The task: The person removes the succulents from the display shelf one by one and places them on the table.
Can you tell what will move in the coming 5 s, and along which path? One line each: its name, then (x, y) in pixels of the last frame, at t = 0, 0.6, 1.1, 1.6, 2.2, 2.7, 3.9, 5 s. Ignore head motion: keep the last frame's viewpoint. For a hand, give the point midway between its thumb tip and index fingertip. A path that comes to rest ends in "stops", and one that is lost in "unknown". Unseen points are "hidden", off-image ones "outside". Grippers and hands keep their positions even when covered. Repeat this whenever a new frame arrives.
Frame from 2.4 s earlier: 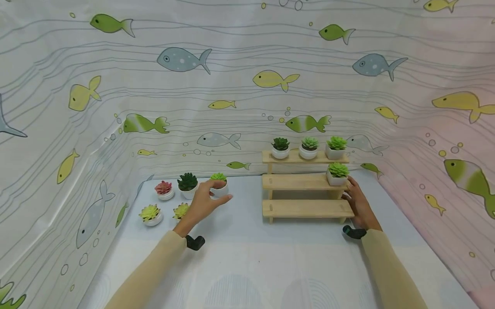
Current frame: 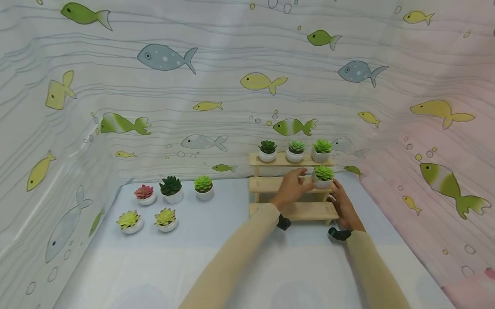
light green succulent in white pot: (323, 177) (323, 177) (323, 177) (321, 177) (312, 178) (303, 182) (270, 187) (237, 196)
left hand: (309, 177) (312, 176) (316, 175) (315, 176) (305, 178) (296, 182) (260, 188) (228, 197)

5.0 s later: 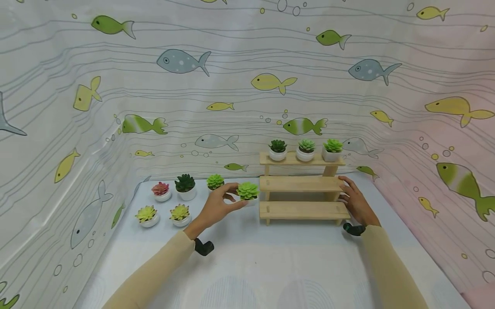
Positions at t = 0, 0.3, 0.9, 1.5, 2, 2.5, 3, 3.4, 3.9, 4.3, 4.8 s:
light green succulent in white pot: (247, 194) (243, 196) (225, 202) (215, 207) stops
left hand: (239, 194) (233, 197) (217, 203) (206, 207) (206, 208) (205, 209) (204, 209) (204, 206) (210, 196) (224, 183) (244, 168)

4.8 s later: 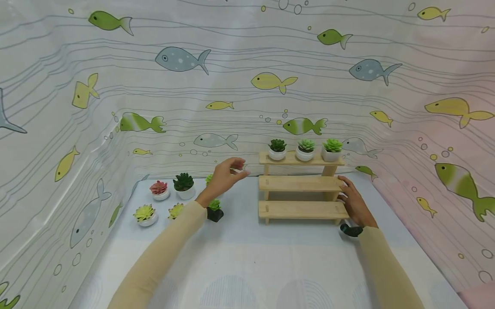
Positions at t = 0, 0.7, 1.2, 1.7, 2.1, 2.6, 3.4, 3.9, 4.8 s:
dark green succulent in round white pot: (277, 149) (277, 149) (278, 150) (277, 150) (277, 150) (270, 152) (256, 165) (245, 171) (220, 186)
left hand: (243, 167) (266, 153) (271, 149) (275, 148) (275, 149) (268, 151) (253, 165) (241, 171) (216, 186)

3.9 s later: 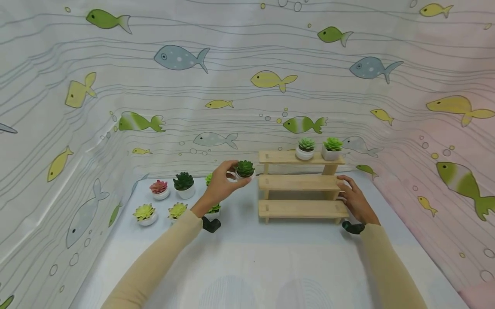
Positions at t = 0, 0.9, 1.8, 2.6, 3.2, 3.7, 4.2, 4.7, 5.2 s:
dark green succulent in round white pot: (244, 171) (219, 186) (193, 202) (171, 217) (155, 228) (143, 236) (134, 240) stops
left hand: (240, 171) (216, 186) (189, 201) (166, 217) (150, 227) (139, 236) (128, 240) stops

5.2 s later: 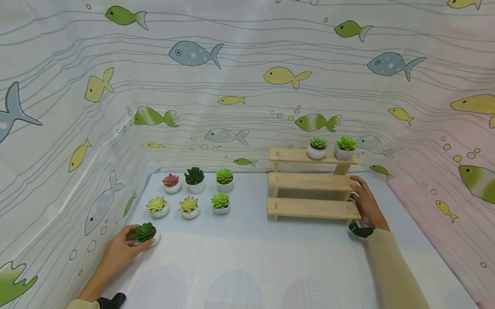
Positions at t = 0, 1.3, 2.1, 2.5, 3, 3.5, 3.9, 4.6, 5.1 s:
left hand: (141, 235) (165, 192) (201, 177) (219, 173) (245, 166) (269, 161) (281, 156) (296, 151) (306, 146)

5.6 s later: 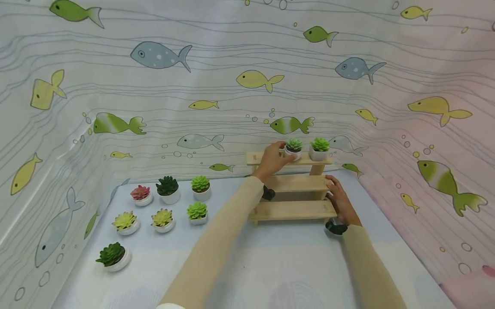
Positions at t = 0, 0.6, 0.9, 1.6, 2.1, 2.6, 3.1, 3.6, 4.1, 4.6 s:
pale green succulent in round white pot: (293, 149) (293, 149) (292, 150) (286, 151) (277, 154) (265, 162) (258, 168) (248, 178) (237, 188) (225, 200)
left hand: (287, 149) (291, 150) (290, 151) (285, 152) (276, 156) (263, 163) (254, 170) (244, 180) (233, 189) (220, 201)

